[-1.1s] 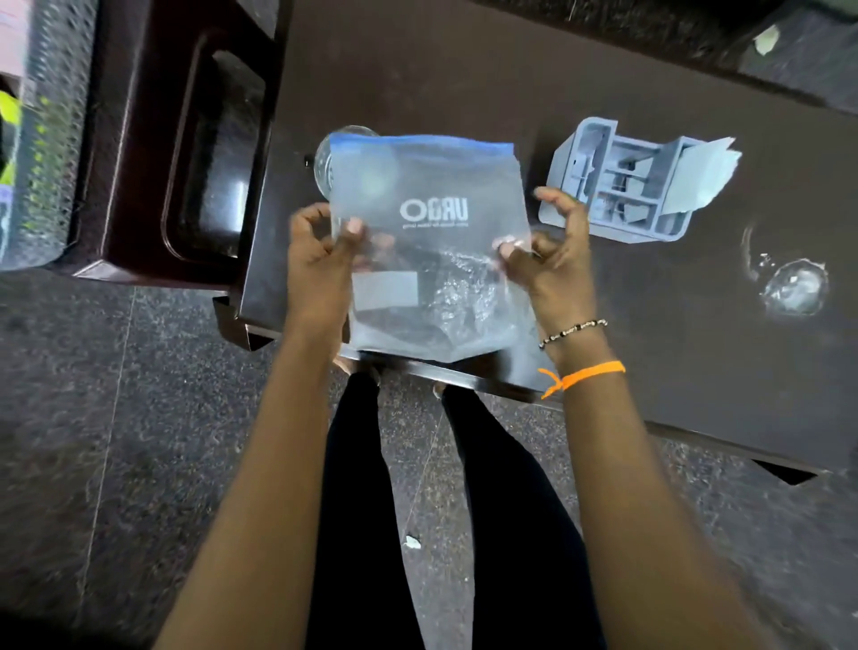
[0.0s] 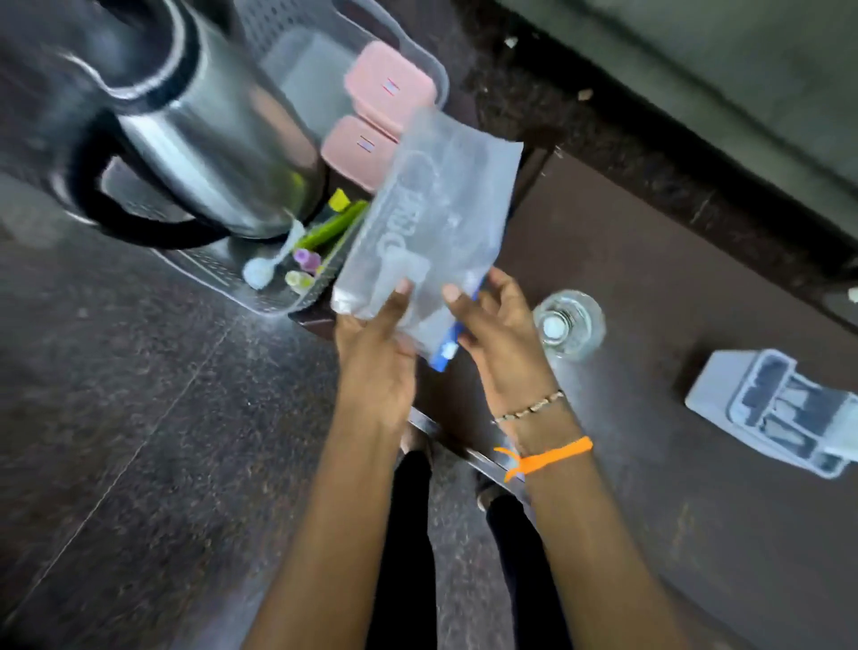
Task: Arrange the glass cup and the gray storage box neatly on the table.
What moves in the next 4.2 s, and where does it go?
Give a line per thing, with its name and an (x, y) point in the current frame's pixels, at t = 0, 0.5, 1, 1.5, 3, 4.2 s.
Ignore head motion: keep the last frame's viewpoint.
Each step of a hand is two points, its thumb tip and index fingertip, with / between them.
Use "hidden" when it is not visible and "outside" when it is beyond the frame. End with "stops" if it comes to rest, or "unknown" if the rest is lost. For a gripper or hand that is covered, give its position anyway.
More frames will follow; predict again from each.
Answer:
clear zip bag with blue seal: (432, 230) (314, 36) (299, 53) (308, 30) hidden hidden
clear glass cup: (568, 324) (568, 324) (568, 324) (568, 324) (714, 373) (748, 381)
gray storage box: (774, 409) (774, 409) (774, 409) (774, 409) (762, 396) (791, 428)
left hand: (415, 282)/(394, 247) (353, 193)/(354, 180) (356, 151)/(359, 131) (458, 220)/(472, 206) (696, 403)/(695, 397) (724, 417)/(730, 405)
right hand: (448, 291)/(466, 265) (406, 54)/(398, 5) (349, 30)/(346, 37) (503, 197)/(484, 188) (834, 466)/(832, 458) (845, 498)/outside

